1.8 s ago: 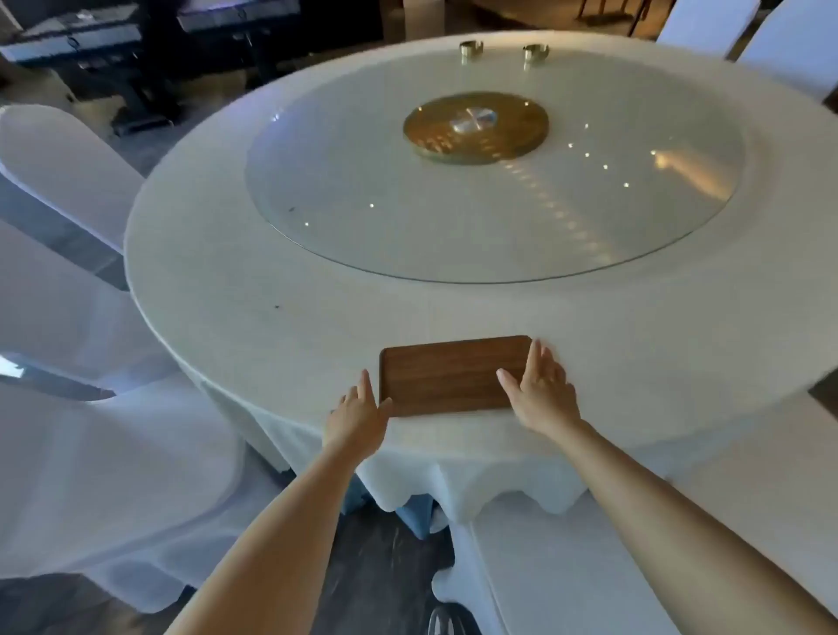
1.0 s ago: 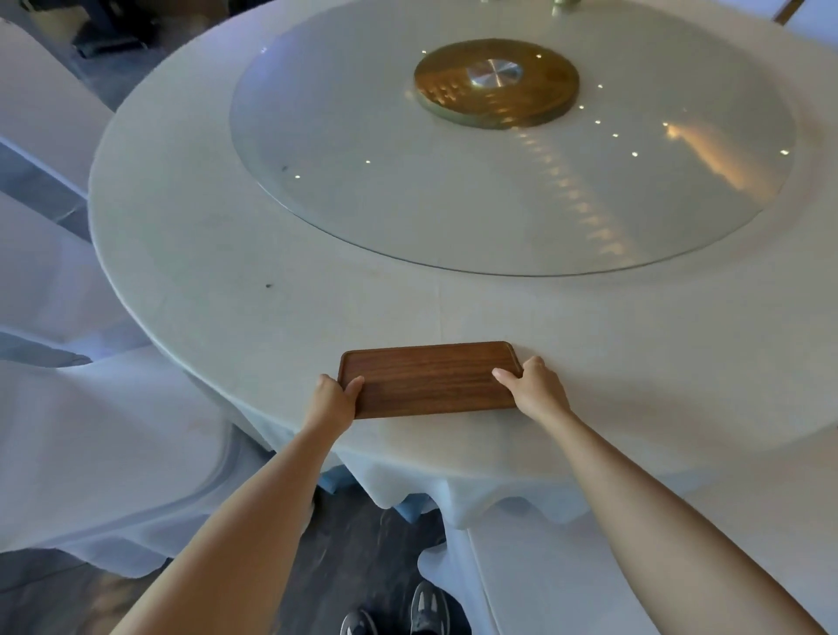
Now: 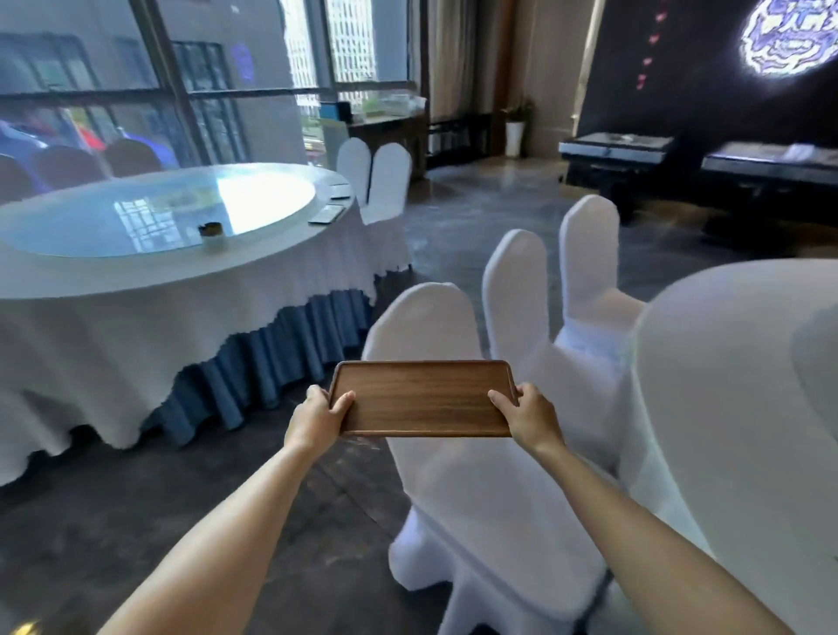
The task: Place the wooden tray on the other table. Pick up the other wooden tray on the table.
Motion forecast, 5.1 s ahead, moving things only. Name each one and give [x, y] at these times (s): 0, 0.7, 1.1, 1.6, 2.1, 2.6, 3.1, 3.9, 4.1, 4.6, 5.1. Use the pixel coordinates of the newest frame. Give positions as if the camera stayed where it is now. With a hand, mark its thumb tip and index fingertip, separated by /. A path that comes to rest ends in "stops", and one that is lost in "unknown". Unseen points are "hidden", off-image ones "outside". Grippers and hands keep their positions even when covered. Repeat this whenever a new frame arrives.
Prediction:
rectangular wooden tray: [423, 398] [278, 267] [295, 234] [321, 203] [359, 190] [350, 193] [331, 204] [333, 214] stops
left hand: [350, 389]/[329, 404] [228, 265]/[215, 277] [258, 230]/[249, 237] [294, 201]/[286, 207] [336, 193]/[329, 196] [325, 197]/[326, 202] [311, 211]/[314, 221] [317, 222]/[320, 232] [319, 222]/[323, 232] [315, 216]/[317, 226] [329, 194]/[330, 197]
right hand: [490, 388]/[505, 397] [319, 257]/[335, 264] [330, 231]/[341, 239] [348, 200]/[357, 207] [380, 184]/[387, 189] [368, 183]/[372, 189] [343, 193]/[346, 199] [338, 204]/[344, 205] [339, 204]/[344, 208] [339, 202]/[346, 205] [344, 184]/[349, 189]

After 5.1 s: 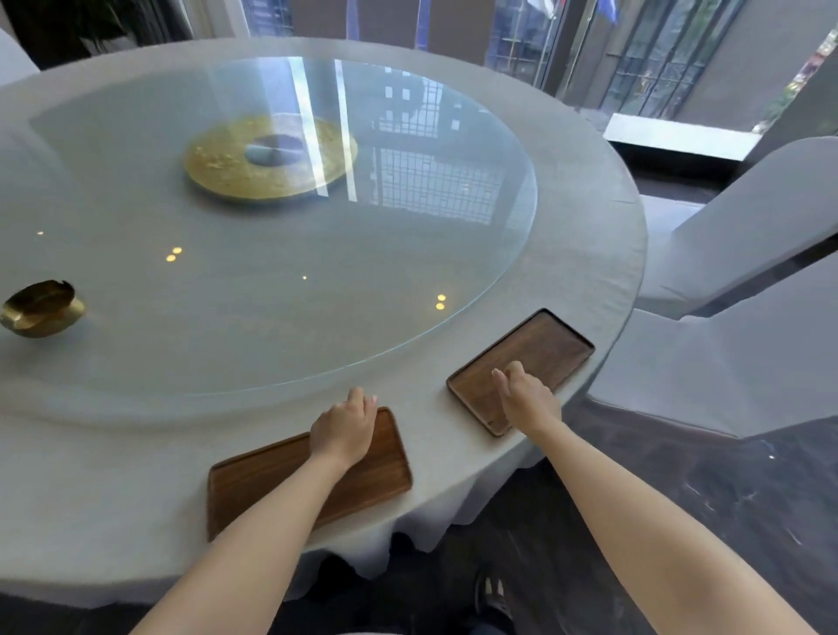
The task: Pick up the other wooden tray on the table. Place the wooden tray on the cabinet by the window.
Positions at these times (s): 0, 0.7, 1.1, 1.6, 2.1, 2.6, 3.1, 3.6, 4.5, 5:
dark wooden tray: [521, 367] [511, 372] [507, 374] [448, 373] [318, 448] [303, 480] [302, 480] [303, 472] [609, 389] outside
left hand: [370, 392]/[359, 408] [456, 387]/[439, 410] [449, 389]/[432, 410] [365, 389]/[355, 412] [205, 468]/[202, 492] [186, 497]/[185, 517] [195, 494]/[196, 517] [214, 480]/[209, 517] [541, 339]/[514, 361] outside
right hand: [497, 366]/[508, 384] [567, 326]/[573, 334] [564, 327]/[571, 342] [514, 325]/[525, 345] [402, 394]/[415, 414] [388, 431]/[401, 452] [384, 437]/[403, 454] [387, 432]/[395, 446] [723, 404]/[704, 429] outside

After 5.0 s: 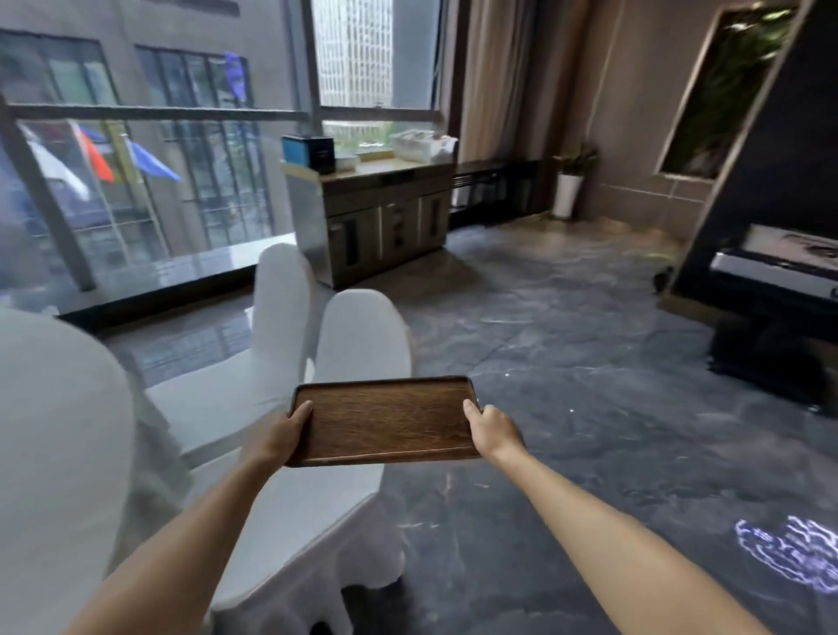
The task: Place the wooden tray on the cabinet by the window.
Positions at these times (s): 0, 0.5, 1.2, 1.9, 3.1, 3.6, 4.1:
dark wooden tray: [384, 420] [457, 301] [482, 233] [450, 190] [400, 168] [381, 162] [369, 164]
left hand: [307, 401]/[299, 436] [409, 283]/[403, 306] [451, 223]/[446, 239] [428, 185]/[423, 197] [385, 164]/[382, 173] [368, 159]/[367, 166] [357, 163]/[357, 170]
right hand: [467, 398]/[478, 421] [513, 293]/[518, 315] [517, 223]/[519, 238] [473, 183]/[475, 190] [414, 162]/[415, 169] [393, 156]/[395, 163] [378, 160]/[381, 163]

